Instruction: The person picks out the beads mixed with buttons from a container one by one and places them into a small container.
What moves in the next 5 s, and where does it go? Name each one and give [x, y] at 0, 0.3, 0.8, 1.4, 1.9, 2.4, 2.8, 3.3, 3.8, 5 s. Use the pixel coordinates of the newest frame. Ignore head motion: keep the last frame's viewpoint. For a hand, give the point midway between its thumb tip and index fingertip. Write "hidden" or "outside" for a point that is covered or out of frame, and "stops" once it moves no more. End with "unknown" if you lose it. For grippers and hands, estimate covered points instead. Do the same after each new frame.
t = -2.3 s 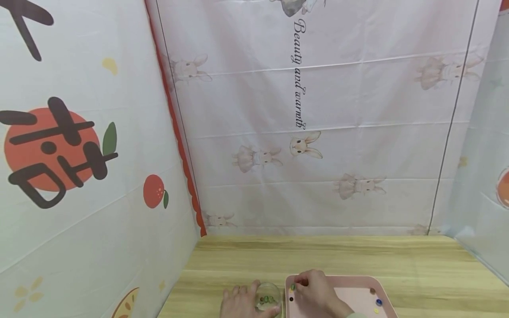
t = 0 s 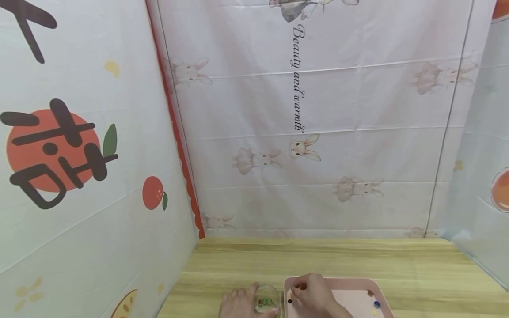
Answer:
green bead: hidden hidden hidden [283, 283] [280, 282] [277, 285] [275, 285] [273, 289] [270, 293] hidden
right hand: [287, 290] [287, 288] [285, 284] [279, 283] [276, 283] [272, 286] [270, 286] [268, 290] [266, 294] [280, 279]

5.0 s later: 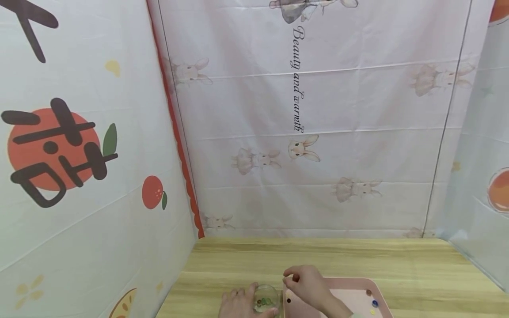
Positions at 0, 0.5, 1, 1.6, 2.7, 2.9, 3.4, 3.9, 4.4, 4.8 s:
right hand: [279, 278] [303, 269] [322, 271] [348, 275] [363, 288] [364, 289] [367, 293] [367, 294] [362, 286] [352, 279]

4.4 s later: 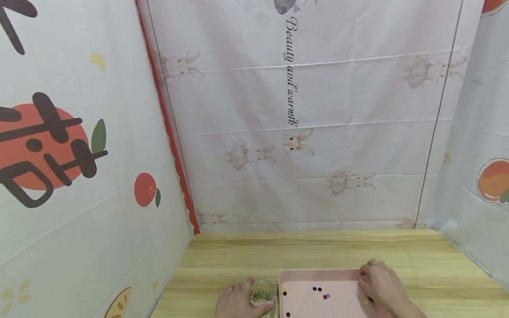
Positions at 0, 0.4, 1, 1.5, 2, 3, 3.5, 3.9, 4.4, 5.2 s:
brown bead: hidden hidden [340, 268] [331, 267] [313, 268] [280, 277] [273, 281] [268, 284] [266, 286] hidden
right hand: [355, 278] [346, 271] [335, 268] [325, 267] [308, 268] [277, 277] [268, 280] [263, 284] stops

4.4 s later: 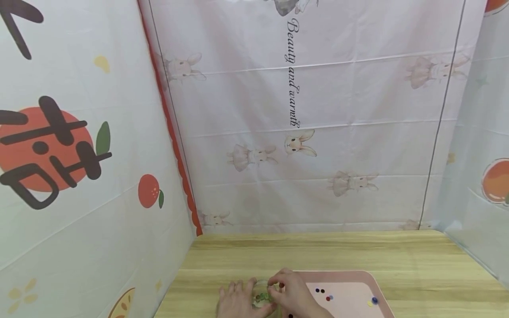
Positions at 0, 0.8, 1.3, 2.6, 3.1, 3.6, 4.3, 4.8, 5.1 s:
right hand: [263, 287] [265, 289] [298, 272] [342, 272] [351, 275] [357, 284] [365, 297] [368, 298] [367, 301]

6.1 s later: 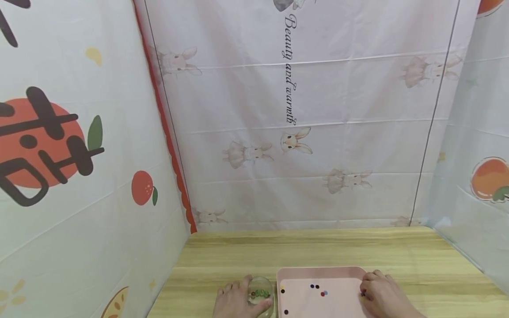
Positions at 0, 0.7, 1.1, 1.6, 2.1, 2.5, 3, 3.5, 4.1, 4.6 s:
blue bead: [363, 292] [359, 284] [351, 275] [346, 268] [334, 263] [324, 261] [314, 262] [304, 261] [290, 265] [283, 266]
right hand: [359, 296] [354, 284] [346, 275] [341, 270] [330, 265] [319, 261] [309, 262] [299, 263] [286, 265] [278, 267]

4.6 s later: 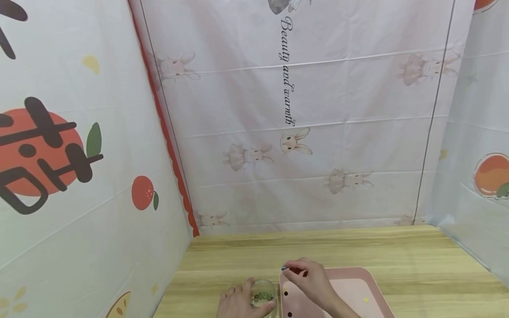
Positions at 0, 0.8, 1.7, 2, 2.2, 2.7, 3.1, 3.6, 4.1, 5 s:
blue bead: [284, 268] [276, 272] [271, 285] [272, 286] [272, 287] [271, 288] hidden hidden hidden hidden
right hand: [280, 269] [271, 273] [266, 286] [267, 288] [266, 288] [265, 289] [268, 288] [302, 277] [329, 284] outside

